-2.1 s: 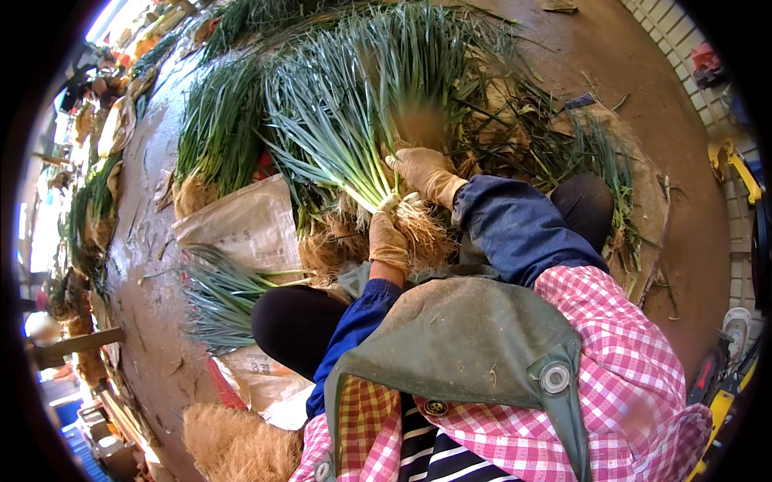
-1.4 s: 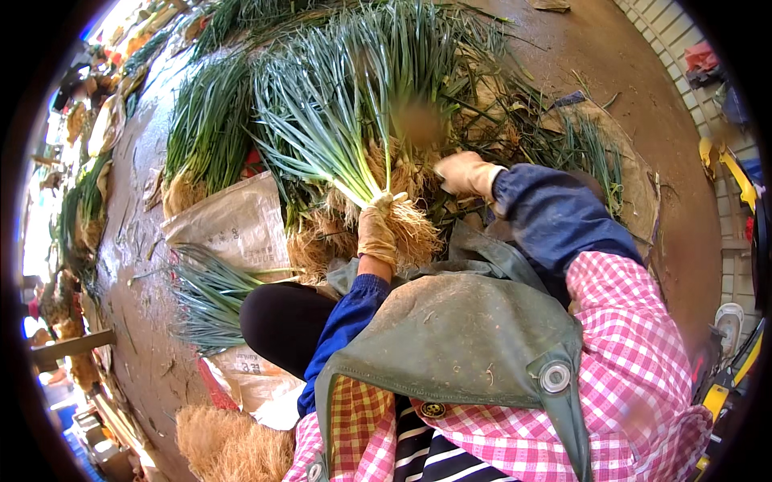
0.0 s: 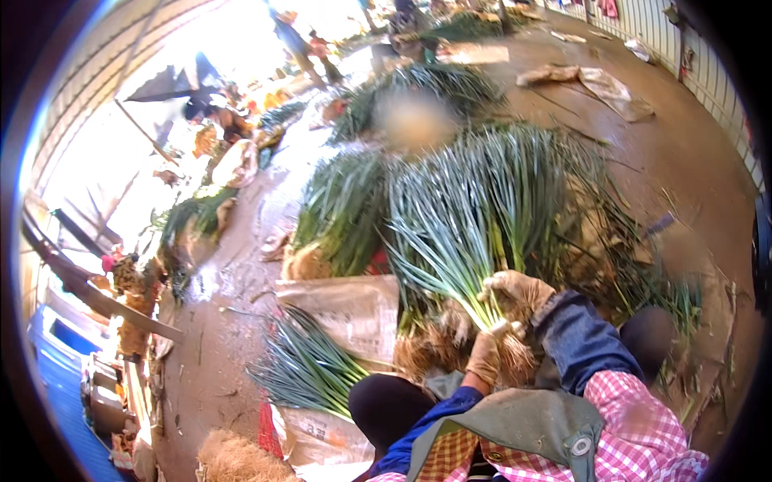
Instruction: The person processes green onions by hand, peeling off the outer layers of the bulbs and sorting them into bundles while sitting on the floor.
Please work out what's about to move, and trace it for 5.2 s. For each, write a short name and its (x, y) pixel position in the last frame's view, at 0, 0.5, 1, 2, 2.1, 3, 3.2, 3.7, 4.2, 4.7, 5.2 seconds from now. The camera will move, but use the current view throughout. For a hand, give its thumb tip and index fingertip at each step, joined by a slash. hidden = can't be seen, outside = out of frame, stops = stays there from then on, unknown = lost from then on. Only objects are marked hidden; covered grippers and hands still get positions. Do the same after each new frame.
large bunch of green onions: (461, 280) (449, 281) (465, 285) (451, 288) (453, 283) (450, 292) (452, 284) (453, 290) (457, 288) stops
left hand: (502, 317)/(502, 314) (487, 321)/(493, 314) (504, 317)/(512, 319) (498, 323)/(502, 322) (499, 318)/(503, 318) (493, 325)/(496, 319) (498, 323)/(498, 317) (497, 323)/(496, 318) (501, 323)/(498, 320) (507, 302)/(510, 303) (511, 313)/(506, 315)
right hand: (484, 275)/(477, 280) (500, 299)/(498, 302) (503, 326)/(498, 338) (522, 288)/(525, 286) (525, 285)/(528, 284) (484, 301)/(485, 307) (487, 291)/(484, 298) (474, 304)/(466, 303) (479, 293)/(494, 296) (508, 319)/(503, 322) (493, 298)/(496, 300)

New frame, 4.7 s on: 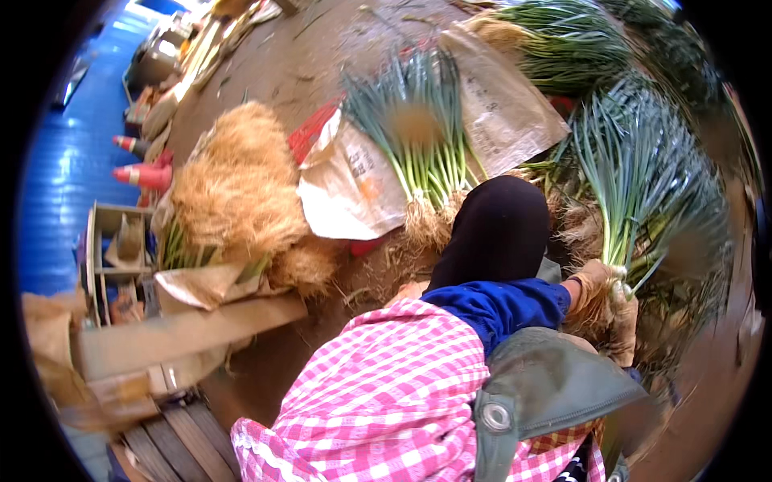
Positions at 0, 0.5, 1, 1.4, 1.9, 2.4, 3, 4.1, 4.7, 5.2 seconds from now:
large bunch of green onions: (619, 211) (610, 206) (615, 209) (601, 209) (611, 208) (625, 217) (615, 219) (610, 217) (630, 225) (618, 227)
left hand: (623, 270)/(622, 273) (609, 276)/(603, 271) (616, 270)/(616, 273) (599, 268)/(602, 269) (604, 256)/(610, 260) (611, 266)/(618, 267) (606, 279)/(610, 283) (598, 271)/(601, 270) (612, 262)/(620, 267) (605, 263)/(609, 273)
right hand: (615, 285)/(609, 279) (620, 253)/(614, 254) (642, 261)/(637, 266) (620, 239)/(610, 240) (646, 318)/(636, 301) (664, 360)/(664, 364) (601, 290)/(604, 279) (607, 288)/(594, 295) (651, 265)/(637, 244) (627, 251)/(625, 243)

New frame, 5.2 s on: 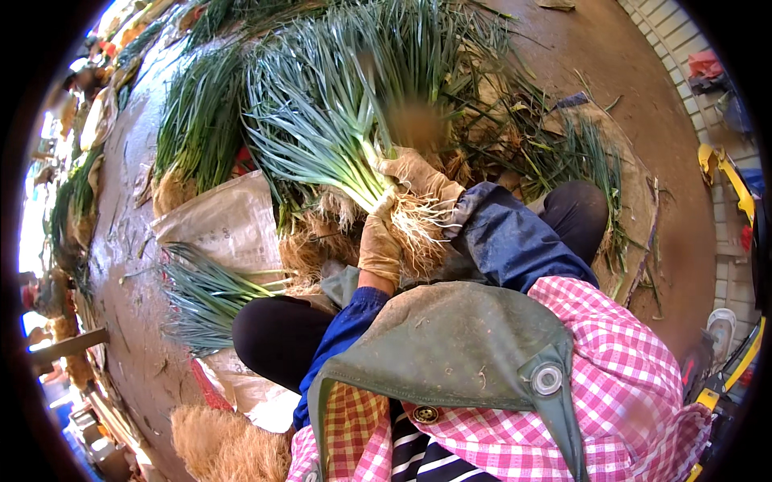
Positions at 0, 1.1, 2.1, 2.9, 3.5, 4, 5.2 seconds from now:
large bunch of green onions: (346, 166) (328, 163) (531, 113) (505, 82) (413, 97) (199, 19) (191, 22)
left hand: (376, 197)/(392, 189) (376, 190)/(385, 187) (451, 251)/(462, 222) (459, 146)/(437, 97) (349, 151)/(344, 123) (67, 182)/(60, 152) unknown
right hand: (374, 162)/(369, 159) (534, 156)/(522, 155) (537, 75)/(490, 60) (492, 88)/(475, 56) (502, 63)/(470, 57) (569, 86)/(565, 78) (342, 61)/(347, 45)

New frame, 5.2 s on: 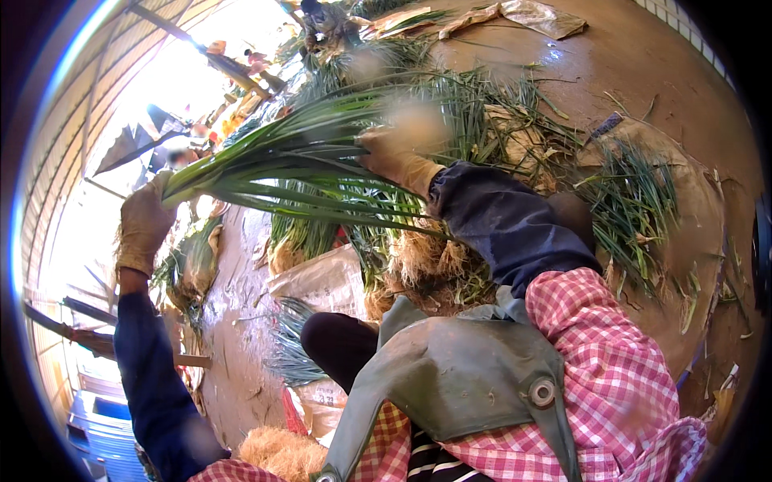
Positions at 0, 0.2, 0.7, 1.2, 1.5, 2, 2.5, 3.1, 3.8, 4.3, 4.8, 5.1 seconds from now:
large bunch of green onions: (265, 159) (268, 151) (205, 180) (213, 201) (218, 215) (168, 288) (313, 351) (291, 321) stops
small bunch of green onions: hidden hidden hidden hidden hidden hidden hidden (409, 206) (415, 220) (407, 227) (399, 224) (396, 223)
left hand: (168, 201)/(164, 179) (157, 203)/(154, 186) (122, 259)/(111, 244) (129, 271)/(115, 254) (133, 283)/(114, 268) (142, 333)/(132, 330) (351, 369)/(346, 371) (310, 355)/(305, 351) (430, 256)/(428, 253) (430, 256)/(431, 254) (413, 255)/(422, 254) (403, 251)/(413, 249)
right hand: (358, 163)/(361, 151) (442, 134)/(442, 131) (513, 144)/(513, 143) (416, 166)/(417, 127) (403, 164)/(404, 139) (482, 158)/(490, 162) (463, 193)/(468, 196) (408, 203)/(415, 203) (410, 232)/(420, 233) (402, 222)/(401, 233) (402, 221)/(406, 222) (403, 203)/(398, 207)

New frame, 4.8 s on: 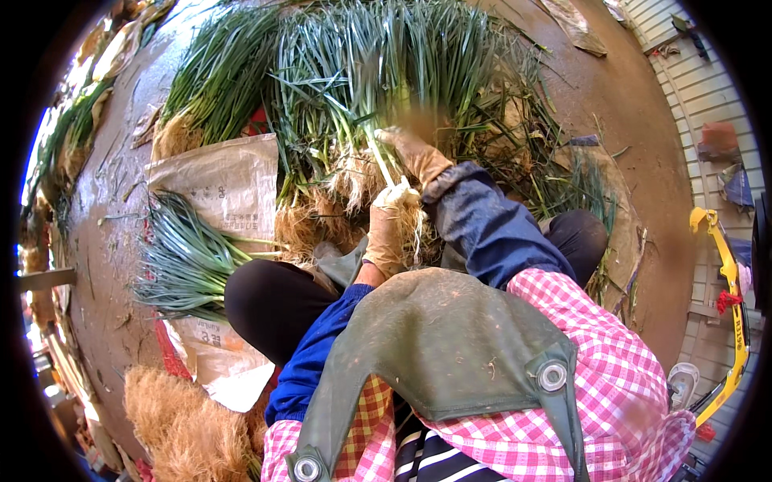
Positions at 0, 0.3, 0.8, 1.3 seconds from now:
left hand: (393, 190)/(402, 191) (396, 186)/(409, 188) (391, 186)/(403, 187) (365, 186)/(384, 189)
right hand: (370, 134)/(367, 136) (383, 114)/(372, 115) (369, 140)/(366, 138) (384, 187)/(396, 183)

